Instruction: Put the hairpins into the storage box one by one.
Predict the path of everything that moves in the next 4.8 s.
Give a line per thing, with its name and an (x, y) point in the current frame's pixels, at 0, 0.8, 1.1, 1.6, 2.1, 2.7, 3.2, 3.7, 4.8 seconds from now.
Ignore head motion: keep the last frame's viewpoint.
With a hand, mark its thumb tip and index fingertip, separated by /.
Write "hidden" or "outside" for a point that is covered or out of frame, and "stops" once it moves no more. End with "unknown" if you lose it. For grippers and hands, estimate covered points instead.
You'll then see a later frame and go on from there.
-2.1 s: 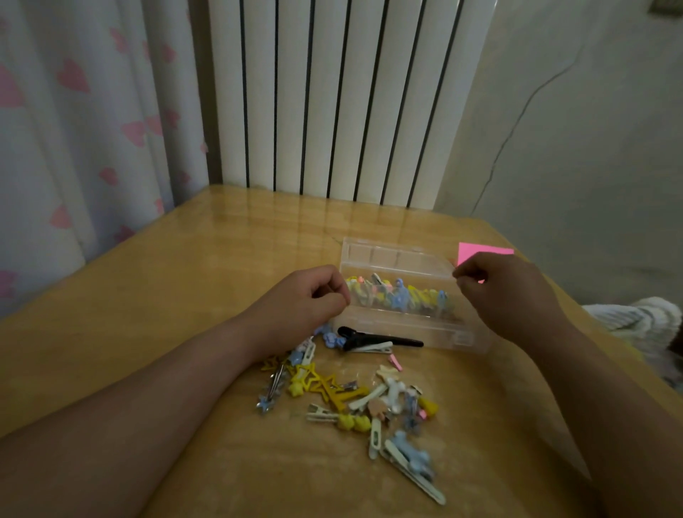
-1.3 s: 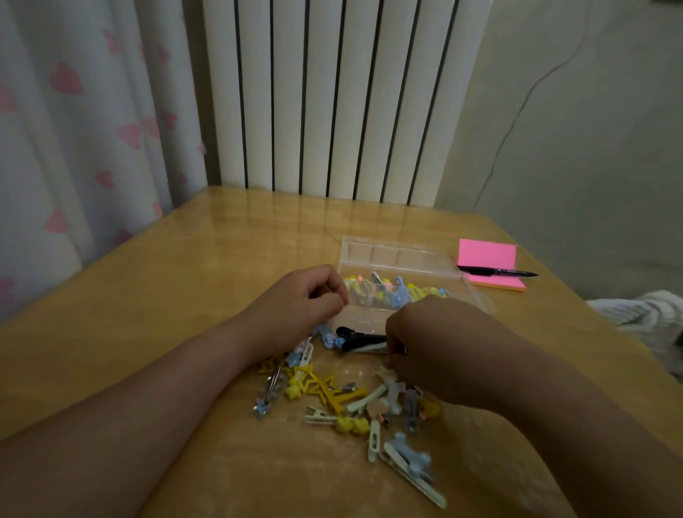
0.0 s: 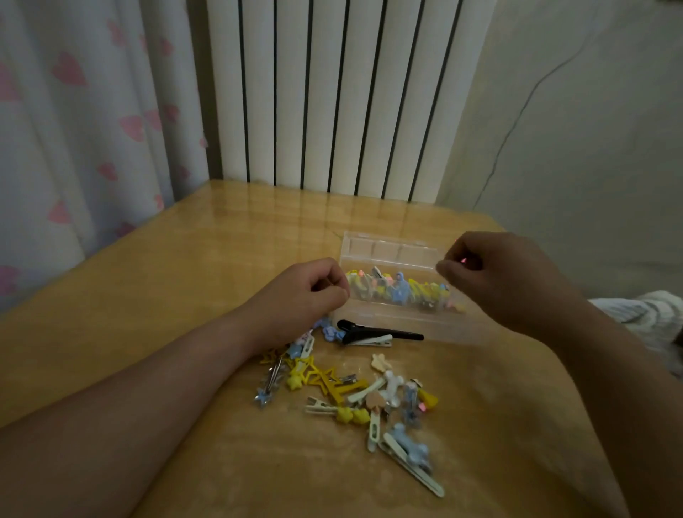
cream star hair clip: (380, 363) (375, 358) (383, 287) (453, 270) hidden hidden hidden hidden hidden
right hand: (437, 263)/(443, 271) (372, 363)/(388, 363) (381, 295)/(389, 299) (458, 264)/(460, 272) (462, 265)/(459, 268) (415, 377)/(402, 369) (414, 389)/(405, 380) (454, 273)/(457, 270) (428, 423)/(424, 396)

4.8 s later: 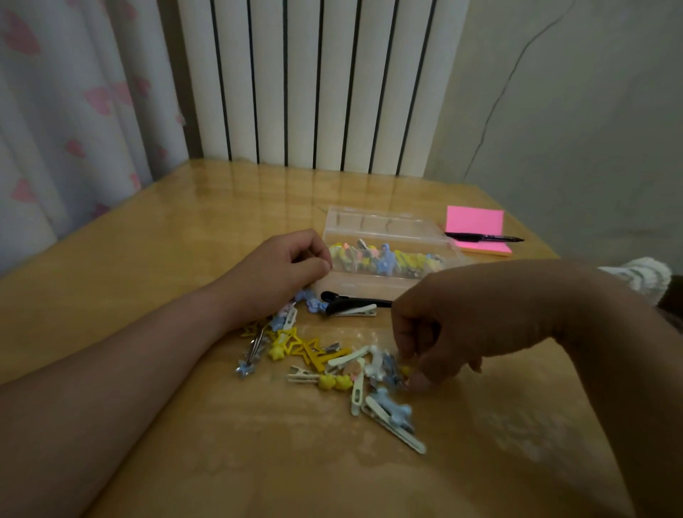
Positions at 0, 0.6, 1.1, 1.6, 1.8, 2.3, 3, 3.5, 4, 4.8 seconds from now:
small yellow and pink hair clip: (406, 373) (438, 239) (447, 240) hidden hidden hidden hidden hidden hidden hidden
white slim hair clip: (348, 358) (348, 358) (348, 358) (348, 358) (348, 358) (348, 358) (359, 311) (340, 272) hidden hidden
left hand: (328, 263)/(331, 269) (326, 264)/(329, 271) (325, 266)/(327, 272) (327, 267)/(323, 273) (328, 268)/(324, 274) (322, 262)/(323, 268) (322, 258)/(326, 273) (313, 242)/(320, 241) (315, 247)/(320, 250) (311, 249)/(320, 249)
right hand: (410, 385)/(407, 360) (428, 240)/(443, 243) (436, 245)/(450, 252) (419, 229)/(424, 235) (383, 260)/(389, 267) (351, 354)/(336, 340) (354, 297)/(354, 308) (345, 271)/(344, 269) (337, 250)/(345, 259) (371, 360)/(353, 352)

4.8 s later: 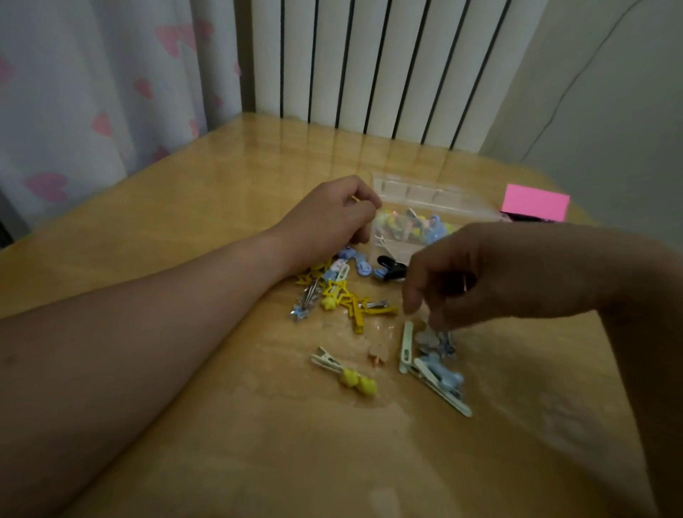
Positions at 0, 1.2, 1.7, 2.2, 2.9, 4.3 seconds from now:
white slotted hair clip: (407, 346) (400, 233) hidden hidden hidden hidden
long white hair clip: (441, 389) (441, 389) (441, 389) (441, 389) (407, 340) hidden
right hand: (426, 321)/(409, 311) (403, 235)/(407, 227) (398, 226)/(396, 233) (426, 336)/(422, 332) (406, 309)/(406, 301) (408, 227)/(415, 240)

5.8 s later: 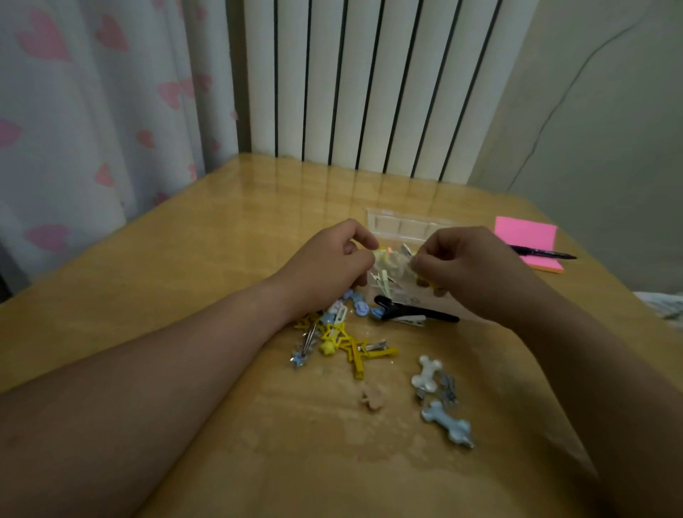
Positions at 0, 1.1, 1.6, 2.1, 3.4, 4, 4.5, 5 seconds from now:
long yellow hair clip: (356, 359) (356, 359) (356, 359) (352, 318) hidden hidden hidden (417, 294)
yellow openwork hair clip: (332, 334) (332, 334) (332, 334) hidden hidden hidden (332, 298) hidden
right hand: (413, 260)/(418, 271) (406, 261)/(410, 268) (382, 356)/(381, 343) (367, 324)/(353, 322) (419, 262)/(436, 295) (365, 296)/(361, 295) (341, 298)/(349, 311) (432, 273)/(430, 275)

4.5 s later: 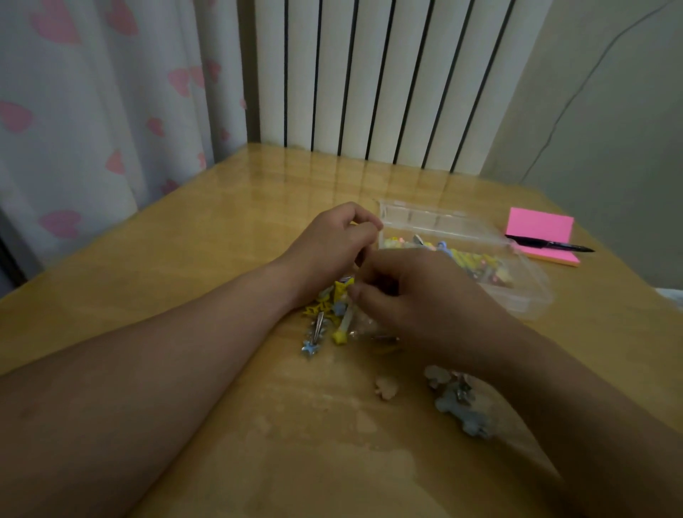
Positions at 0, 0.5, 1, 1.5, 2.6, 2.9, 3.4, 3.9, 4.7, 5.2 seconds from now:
yellow star hair clip: (316, 310) (316, 310) (316, 310) (307, 308) (426, 242) (439, 231) (428, 274) stops
silver clip with blue star: (315, 335) (315, 335) (315, 335) (318, 333) (368, 244) (380, 223) (369, 214) (421, 208) hidden hidden
left hand: (370, 235)/(381, 230) (368, 237)/(379, 233) (365, 228)/(378, 229) (346, 205)/(366, 211) (416, 235)/(381, 257) (374, 222)/(348, 243) (362, 214)/(350, 239) (405, 218)/(396, 236) (382, 225)/(374, 241) (370, 215)/(368, 235)
right hand: (353, 287)/(361, 300) (445, 263)/(444, 265) (428, 238)/(418, 238) (320, 306)/(305, 300) (435, 235)/(428, 232) (451, 231)/(445, 231) (443, 259)/(435, 261) (443, 210)/(431, 210) (446, 272)/(462, 267) (418, 255)/(426, 255)

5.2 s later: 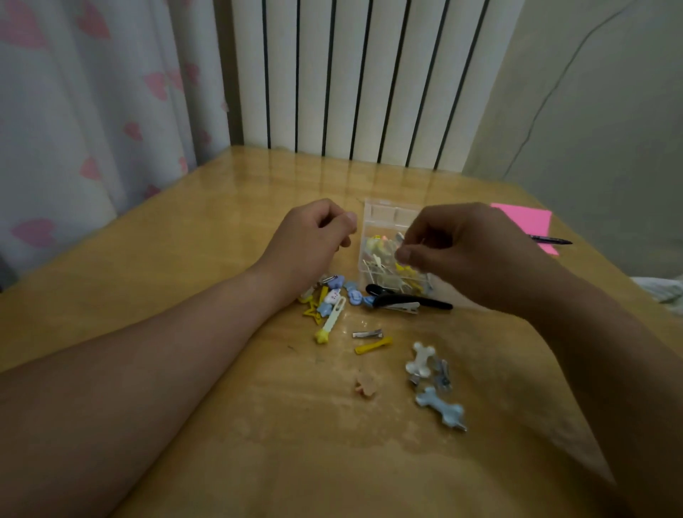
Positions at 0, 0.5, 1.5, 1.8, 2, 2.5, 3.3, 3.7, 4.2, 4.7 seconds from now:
small silver alligator clip: (367, 334) (361, 342) (430, 276) (430, 276) (430, 276) (430, 276) (430, 276) (430, 276) (430, 276) hidden
yellow bar hair clip: (374, 346) (374, 346) (374, 346) (374, 346) (366, 346) (361, 303) (399, 287) (413, 282) hidden hidden
left hand: (350, 215)/(349, 235) (350, 217)/(348, 236) (353, 220)/(353, 238) (353, 221)/(353, 239) (353, 221)/(352, 240) (355, 223)/(353, 242) (355, 225)/(353, 245) (341, 211)/(348, 231) (362, 229)/(358, 244) (374, 243)/(369, 251)
right hand: (397, 253)/(404, 253) (369, 329)/(375, 335) (406, 238)/(413, 250) (380, 315)/(375, 308) (378, 339)/(378, 337) (377, 301)/(377, 310) (429, 246)/(434, 251) (411, 251)/(420, 257) (418, 235)/(426, 251) (413, 333)/(404, 320)

